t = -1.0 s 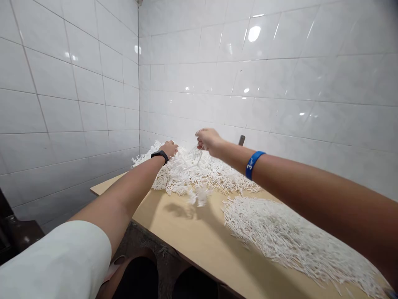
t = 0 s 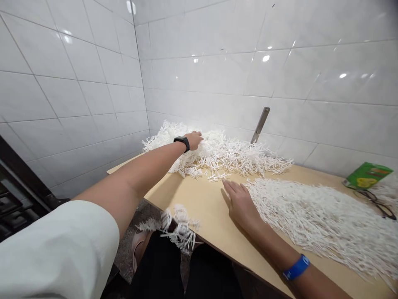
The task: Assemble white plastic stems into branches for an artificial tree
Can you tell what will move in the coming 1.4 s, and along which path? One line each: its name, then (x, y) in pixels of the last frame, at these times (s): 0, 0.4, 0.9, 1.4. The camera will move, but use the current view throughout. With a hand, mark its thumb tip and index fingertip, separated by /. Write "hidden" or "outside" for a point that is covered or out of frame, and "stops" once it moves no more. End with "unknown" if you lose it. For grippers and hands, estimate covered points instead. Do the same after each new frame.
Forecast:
white plastic branch with forked stem: (177, 228) (159, 253) (160, 263) (192, 199)
left hand: (195, 143)/(203, 138) (196, 151)/(204, 147) (197, 161)/(209, 154) (191, 155)/(198, 142)
right hand: (227, 192)/(220, 185) (156, 285)/(156, 259) (172, 279)/(159, 261) (223, 166)/(213, 150)

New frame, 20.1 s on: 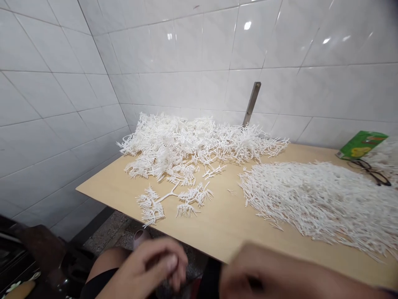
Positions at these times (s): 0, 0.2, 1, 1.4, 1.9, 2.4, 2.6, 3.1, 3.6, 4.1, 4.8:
white plastic branch with forked stem: (173, 196) (173, 196) (160, 204) (167, 197) stops
left hand: (175, 239)/(179, 252) (186, 199)/(188, 194) (190, 206)/(198, 195) (185, 211)/(200, 197) (180, 214)/(199, 200) (191, 207)/(199, 198) (185, 210)/(198, 198) (195, 208)/(198, 201) (194, 208)/(196, 208) (192, 209)/(194, 212) (194, 208)/(192, 213)
right hand: (217, 252)/(223, 265) (205, 203)/(204, 204) (202, 203)/(201, 206) (204, 200)/(204, 199) (205, 203)/(205, 203) (207, 199)/(205, 198) (206, 200)/(207, 200) (204, 203)/(205, 205) (200, 206)/(200, 202) (204, 200)/(203, 201) (205, 203)/(204, 203)

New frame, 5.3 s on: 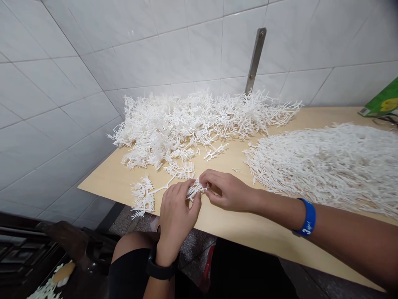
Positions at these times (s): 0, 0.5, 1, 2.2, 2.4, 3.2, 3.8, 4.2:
left hand: (197, 193)/(195, 184) (195, 193)/(191, 189) (197, 195)/(196, 188) (195, 194)/(199, 191) (195, 193)/(200, 194) (193, 195)/(199, 192) (197, 196)/(202, 194) (197, 197)/(202, 197)
right hand: (208, 191)/(204, 191) (208, 192)/(204, 192) (204, 197)/(204, 197) (207, 196)/(208, 197) (209, 197)/(211, 198) (201, 200)/(198, 195) (201, 197)/(202, 196) (200, 197)/(202, 198)

